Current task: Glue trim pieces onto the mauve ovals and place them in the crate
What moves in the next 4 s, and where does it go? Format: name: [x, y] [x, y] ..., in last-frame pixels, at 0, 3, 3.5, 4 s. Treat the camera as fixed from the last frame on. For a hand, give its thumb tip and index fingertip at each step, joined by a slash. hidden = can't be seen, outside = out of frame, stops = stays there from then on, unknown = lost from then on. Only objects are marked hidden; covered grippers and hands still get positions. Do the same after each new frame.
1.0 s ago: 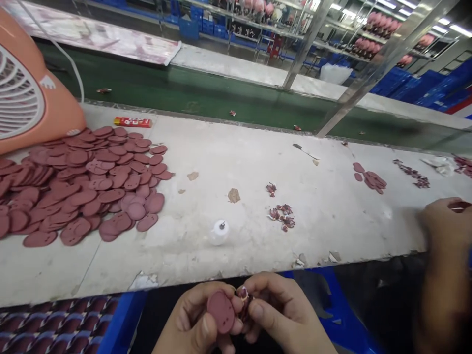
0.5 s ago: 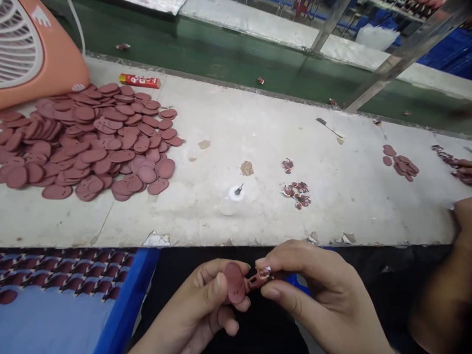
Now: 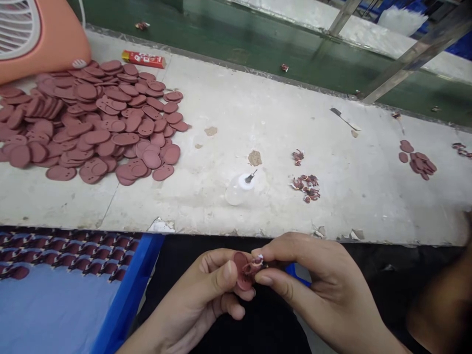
mauve oval base: [242, 270] hidden hidden [230, 275]
small maroon and white trim piece: [255, 265] hidden hidden [241, 295]

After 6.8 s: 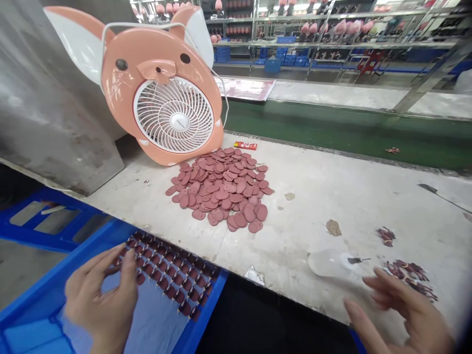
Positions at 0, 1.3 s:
mauve oval base: [118, 262] [196, 285]
white glue bottle with needle tip: [333, 264] [397, 352]
right hand: [340, 294]/[369, 261] outside/[362, 333]

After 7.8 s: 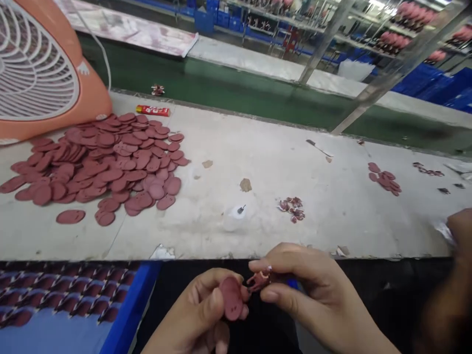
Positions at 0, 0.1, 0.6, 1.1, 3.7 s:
mauve oval base: hidden [228, 300] [226, 296] [225, 289] [220, 292]
small maroon and white trim piece: [260, 280] [248, 289] [238, 293] [234, 293] [229, 313]
right hand: [258, 293]/[252, 271] [251, 302]/[243, 283] [243, 303]/[232, 296] [245, 298]/[231, 298] [239, 302]/[225, 306]

